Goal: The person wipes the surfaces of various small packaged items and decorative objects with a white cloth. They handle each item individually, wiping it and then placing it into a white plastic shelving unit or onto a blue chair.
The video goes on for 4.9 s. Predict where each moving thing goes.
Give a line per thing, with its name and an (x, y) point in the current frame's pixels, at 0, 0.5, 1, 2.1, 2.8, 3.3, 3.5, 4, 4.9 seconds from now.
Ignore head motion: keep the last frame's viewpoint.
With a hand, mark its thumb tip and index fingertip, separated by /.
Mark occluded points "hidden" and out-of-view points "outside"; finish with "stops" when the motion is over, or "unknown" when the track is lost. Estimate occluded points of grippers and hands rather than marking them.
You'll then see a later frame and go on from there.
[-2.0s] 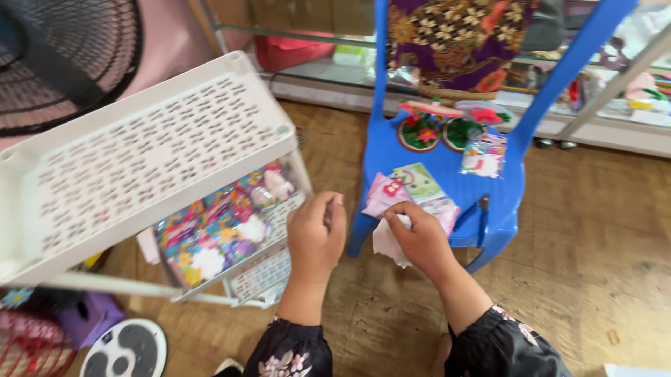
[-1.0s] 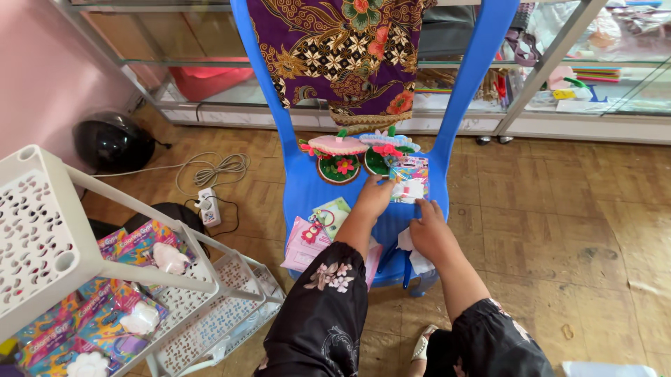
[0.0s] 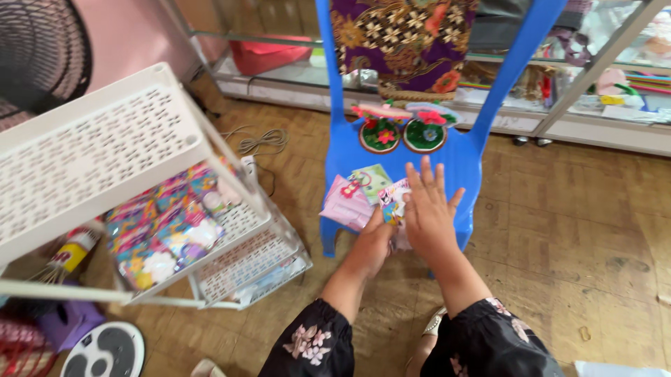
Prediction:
white wiping cloth: (404, 237) (368, 239) (240, 296) (249, 265) (304, 297) (302, 301) (303, 301) (301, 305) (300, 309)
colorful plaster coloring kit packet: (394, 202) (295, 280) (274, 271) (215, 270) (228, 267) (233, 266) stops
left hand: (396, 224)/(401, 193) (285, 288)/(295, 261) (271, 288)/(287, 277) (198, 275)/(222, 255) stops
right hand: (408, 199)/(407, 170) (379, 223)/(384, 203) (266, 303)/(243, 282) (278, 277)/(259, 272) (289, 269)/(283, 257) (287, 277)/(284, 265) (285, 276)/(281, 266) (285, 280)/(282, 271) (283, 285)/(280, 276)

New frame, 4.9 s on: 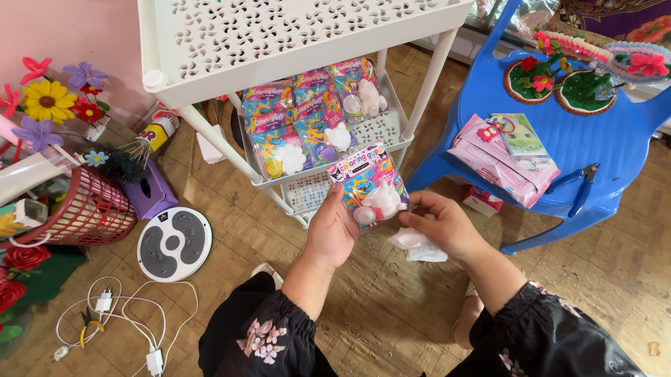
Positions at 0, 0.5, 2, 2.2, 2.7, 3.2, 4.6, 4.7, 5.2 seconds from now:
white wiping cloth: (417, 245) (436, 231) (410, 213) (394, 201) (394, 199) (412, 195) (495, 216) (469, 237) (449, 230)
colorful plaster coloring kit packet: (369, 186) (366, 189) (345, 152) (347, 118) (374, 109) stops
pink baby wipes pack: (501, 163) (501, 163) (501, 163) (501, 163) (501, 163) (501, 163) (437, 193) (408, 220) (363, 263)
left hand: (339, 182)/(360, 166) (348, 187)/(354, 168) (331, 153)/(330, 136) (335, 124)/(334, 109) (370, 123)/(342, 88) (369, 129)/(340, 92) (384, 246)/(375, 215) (383, 249)/(379, 221) (366, 265)/(352, 234)
right hand: (405, 217)/(398, 207) (431, 188)/(416, 193) (404, 201)/(397, 199) (397, 203)/(390, 197) (398, 201)/(394, 201) (419, 198)/(414, 195) (468, 211)/(458, 196) (443, 234)/(431, 217) (452, 223)/(456, 207)

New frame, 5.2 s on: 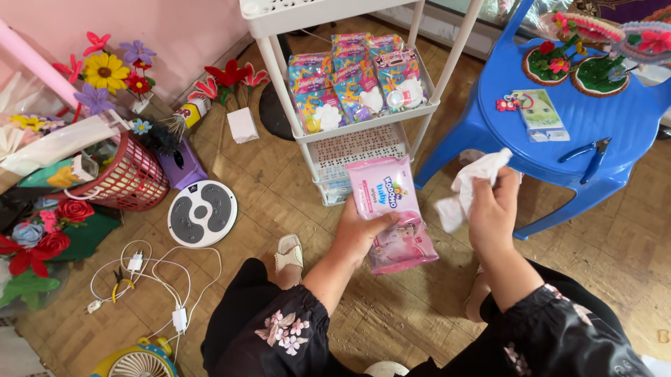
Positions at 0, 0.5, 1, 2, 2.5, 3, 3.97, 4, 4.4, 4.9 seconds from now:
white wiping cloth: (472, 186) (399, 201) (398, 203) (425, 209) (419, 242) (417, 211) (410, 202) (409, 207) (421, 194) (398, 229)
pink baby wipes pack: (391, 215) (396, 251) (394, 252) (398, 231) (397, 208) (401, 187) (414, 180) (414, 181) (412, 192) (396, 168)
left hand: (395, 214)/(380, 191) (393, 259)/(394, 225) (394, 254)/(391, 214) (383, 219)/(394, 204) (372, 201)/(388, 187) (387, 194)/(363, 173) (400, 185)/(423, 180) (399, 184)/(421, 178) (399, 189)/(415, 168) (354, 165)/(389, 160)
right hand: (476, 180)/(480, 165) (392, 237)/(380, 203) (395, 232)/(387, 202) (402, 246)/(403, 210) (407, 227)/(424, 201) (427, 196)/(422, 194) (410, 187)/(430, 161) (407, 194)/(422, 169) (410, 197)/(418, 161) (384, 226)/(379, 188)

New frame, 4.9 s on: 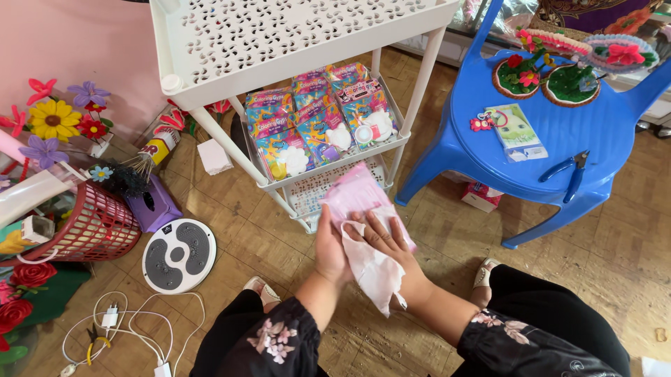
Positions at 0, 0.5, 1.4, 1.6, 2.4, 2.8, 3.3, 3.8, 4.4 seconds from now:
white wiping cloth: (374, 269) (387, 244) (419, 237) (399, 226) (424, 229) (386, 254) (365, 239) (366, 194) (346, 205)
pink baby wipes pack: (365, 209) (384, 251) (359, 223) (358, 220) (374, 223) (345, 212) (336, 205) (324, 197) (317, 193)
left hand: (323, 205)/(360, 196) (351, 219)/(380, 201) (401, 255)/(393, 213) (391, 251)/(384, 204) (357, 230)/(357, 226) (337, 223)/(339, 223) (346, 230)/(336, 214) (349, 232)/(338, 218) (340, 221)/(327, 204)
right hand: (361, 266)/(351, 228) (368, 249)/(368, 208) (391, 228)/(385, 214) (395, 223)/(381, 220) (426, 213)/(416, 211) (372, 231)/(369, 233) (356, 219)/(355, 212) (358, 181)/(359, 172) (347, 181)/(345, 179)

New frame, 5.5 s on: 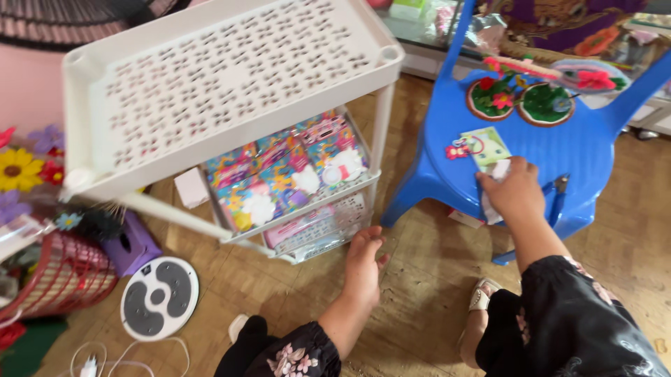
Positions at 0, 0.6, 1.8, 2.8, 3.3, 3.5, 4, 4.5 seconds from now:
white wiping cloth: (495, 191) (505, 159) (382, 234) (305, 261) (358, 208) (352, 243) (363, 245) (357, 253)
green and blue card packet: (488, 150) (483, 146) (349, 266) (331, 264) (337, 281) (328, 265) (322, 243) (321, 245)
left hand: (378, 242)/(377, 231) (366, 242)/(366, 234) (295, 260)/(344, 246) (277, 264)/(323, 243) (296, 255)/(340, 242) (284, 246)/(316, 224) (323, 252)/(316, 233) (333, 259)/(334, 248)
right hand: (477, 176)/(513, 158) (493, 149)/(515, 152) (388, 238)/(389, 224) (303, 299)/(290, 260) (358, 220)/(353, 212) (358, 246)/(350, 242) (354, 251)/(349, 242) (356, 259)/(349, 253)

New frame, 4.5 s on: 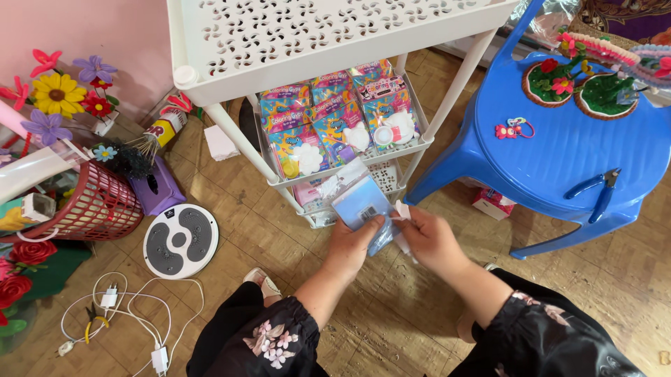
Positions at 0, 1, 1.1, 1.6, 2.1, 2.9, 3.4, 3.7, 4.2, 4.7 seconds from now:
white wiping cloth: (401, 218) (371, 226) (377, 214) (402, 241) (427, 267) (408, 250) (383, 212) (385, 197) (398, 197) (414, 199)
green and blue card packet: (362, 206) (370, 251) (377, 250) (358, 233) (371, 214) (369, 223) (362, 193) (363, 195) (368, 186) (374, 176)
left hand: (378, 219)/(379, 209) (351, 212)/(386, 214) (360, 213)/(392, 219) (336, 208)/(335, 208) (353, 193)/(344, 190) (346, 198)/(354, 209) (343, 191)/(339, 184) (339, 196)/(339, 189) (340, 192)/(344, 192) (362, 192)/(366, 188)
right hand: (400, 223)/(392, 216) (374, 243)/(368, 206) (393, 231)/(377, 202) (372, 252)/(383, 253) (384, 228)/(388, 233) (374, 221)/(369, 204) (373, 184)/(372, 172) (372, 168)/(371, 165) (372, 179)/(375, 170) (416, 204)/(416, 196)

